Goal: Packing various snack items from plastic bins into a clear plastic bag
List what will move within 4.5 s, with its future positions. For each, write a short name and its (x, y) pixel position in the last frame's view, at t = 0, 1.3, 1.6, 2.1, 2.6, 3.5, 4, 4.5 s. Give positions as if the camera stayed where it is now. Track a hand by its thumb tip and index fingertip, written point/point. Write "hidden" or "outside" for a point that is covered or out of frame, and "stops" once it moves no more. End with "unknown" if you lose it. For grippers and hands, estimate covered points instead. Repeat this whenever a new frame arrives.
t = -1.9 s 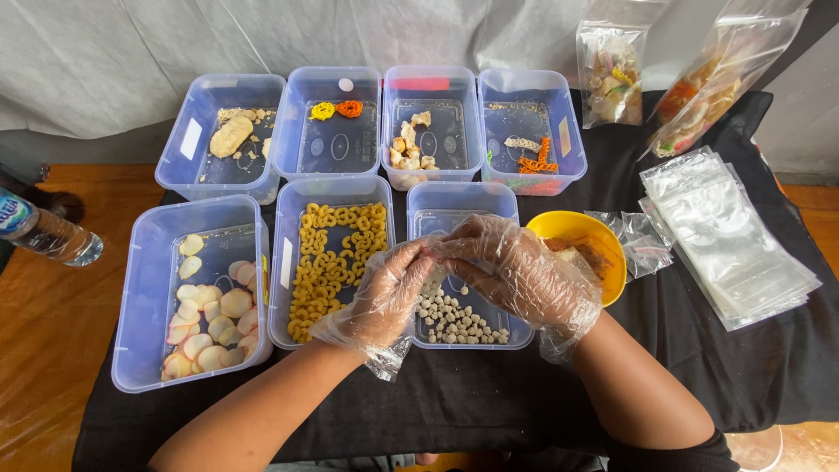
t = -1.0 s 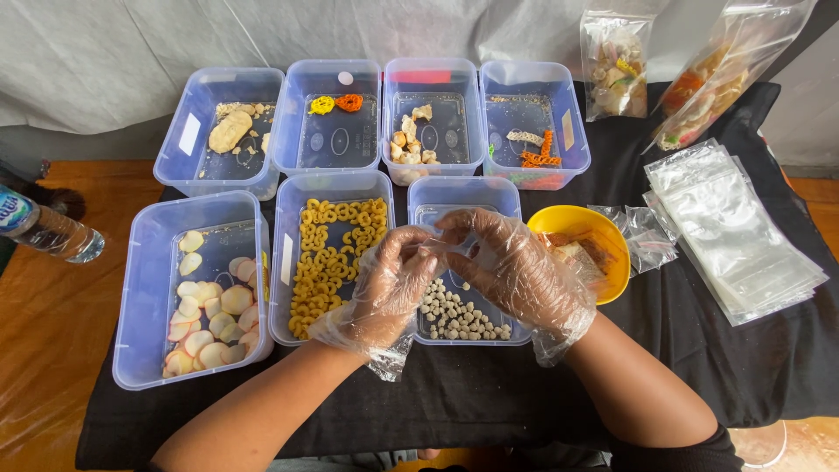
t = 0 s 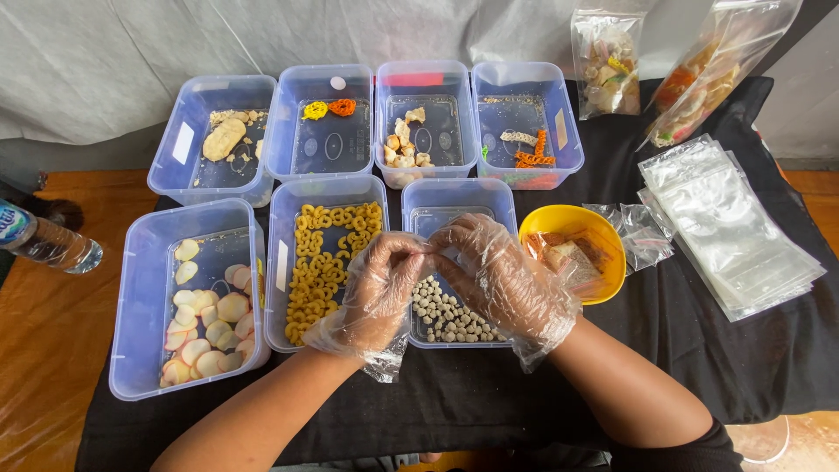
small clear bag of white round snacks: (427, 261) (482, 269) (543, 374) (552, 371) stops
small clear zip bag for macaroni: hidden hidden hidden hidden hidden (536, 470) outside outside
left hand: (421, 254)/(421, 253) (397, 238)/(428, 242) (414, 256)/(439, 260) (433, 260)/(450, 262) (464, 280)/(469, 273) outside/(558, 436) (462, 470)/(456, 454) outside/(377, 462)
right hand: (433, 261)/(432, 254) (510, 262)/(506, 264) (568, 367)/(566, 376) (678, 272)/(693, 244) (697, 223)/(690, 219) outside/(547, 453) outside outside

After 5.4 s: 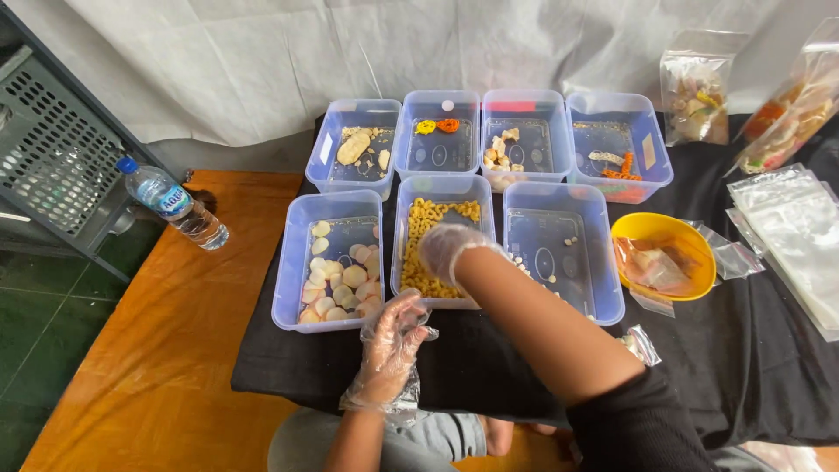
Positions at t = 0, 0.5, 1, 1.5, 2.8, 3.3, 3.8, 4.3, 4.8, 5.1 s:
small clear zip bag for macaroni: (409, 323) (420, 319) stops
left hand: (425, 329)/(418, 297) (434, 322)/(417, 294) (447, 317)/(423, 292) (439, 314)/(426, 295) (438, 317)/(426, 298) (446, 320)/(424, 294) stops
right hand: (446, 259)/(461, 260) (466, 262)/(455, 261) (430, 287)/(431, 285) (453, 271)/(456, 271) (455, 289)/(457, 278) (451, 271)/(462, 270) (441, 286)/(438, 284) (459, 280)/(462, 281) (438, 286)/(429, 287) (452, 266)/(463, 266)

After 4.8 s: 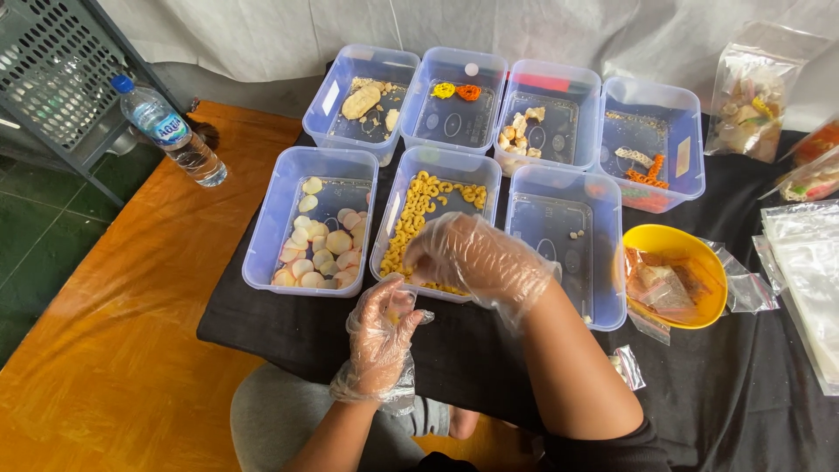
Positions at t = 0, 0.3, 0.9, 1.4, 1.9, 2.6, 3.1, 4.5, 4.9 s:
right hand: (417, 275)/(408, 274) (437, 254)/(449, 257) (440, 272)/(432, 259) (405, 285)/(410, 272) (445, 265)/(443, 261) (451, 256)/(459, 261) (419, 268)/(418, 256) (415, 267)/(406, 251) (440, 264)/(444, 270)

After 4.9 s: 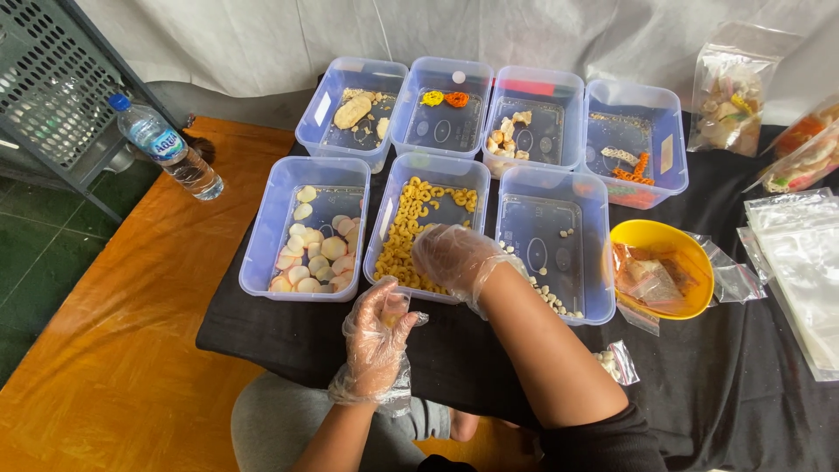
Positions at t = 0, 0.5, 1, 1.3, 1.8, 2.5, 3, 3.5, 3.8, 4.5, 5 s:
right hand: (433, 266)/(437, 272) (395, 284)/(393, 274) (428, 273)/(436, 272) (449, 262)/(440, 263) (414, 267)/(399, 261) (444, 259)/(447, 265) (414, 262)/(413, 265) (451, 267)/(450, 273) (386, 291)/(389, 283) (447, 272)/(440, 272) (420, 262)/(412, 264)

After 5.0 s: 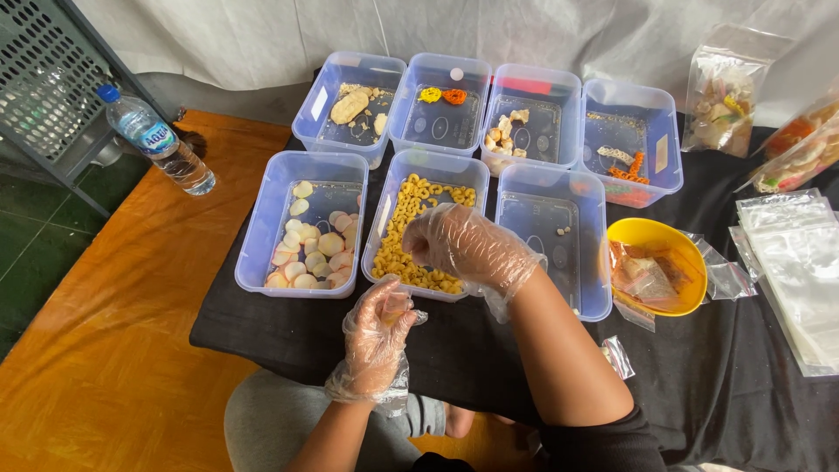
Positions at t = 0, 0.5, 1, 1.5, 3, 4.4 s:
right hand: (421, 257)/(413, 259) (421, 273)/(426, 261) (426, 258)/(416, 248) (417, 264)/(418, 259) (426, 271)/(431, 283) (417, 274)/(415, 269)

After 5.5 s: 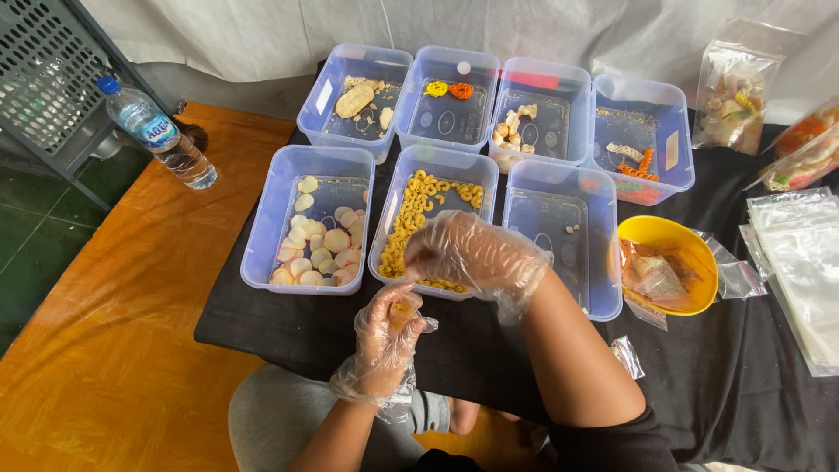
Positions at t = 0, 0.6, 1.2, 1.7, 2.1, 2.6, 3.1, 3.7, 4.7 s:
left hand: (422, 321)/(410, 290) (412, 308)/(419, 302) (420, 318)/(411, 292) (418, 318)/(420, 311) (419, 318)/(409, 291) stops
right hand: (413, 274)/(407, 271) (429, 275)/(427, 266) (400, 292)/(387, 280) (429, 276)/(424, 270) (428, 259)/(421, 262) (423, 266)/(426, 255) (433, 254)/(425, 265) (428, 272)/(422, 257) (406, 269)/(407, 263)

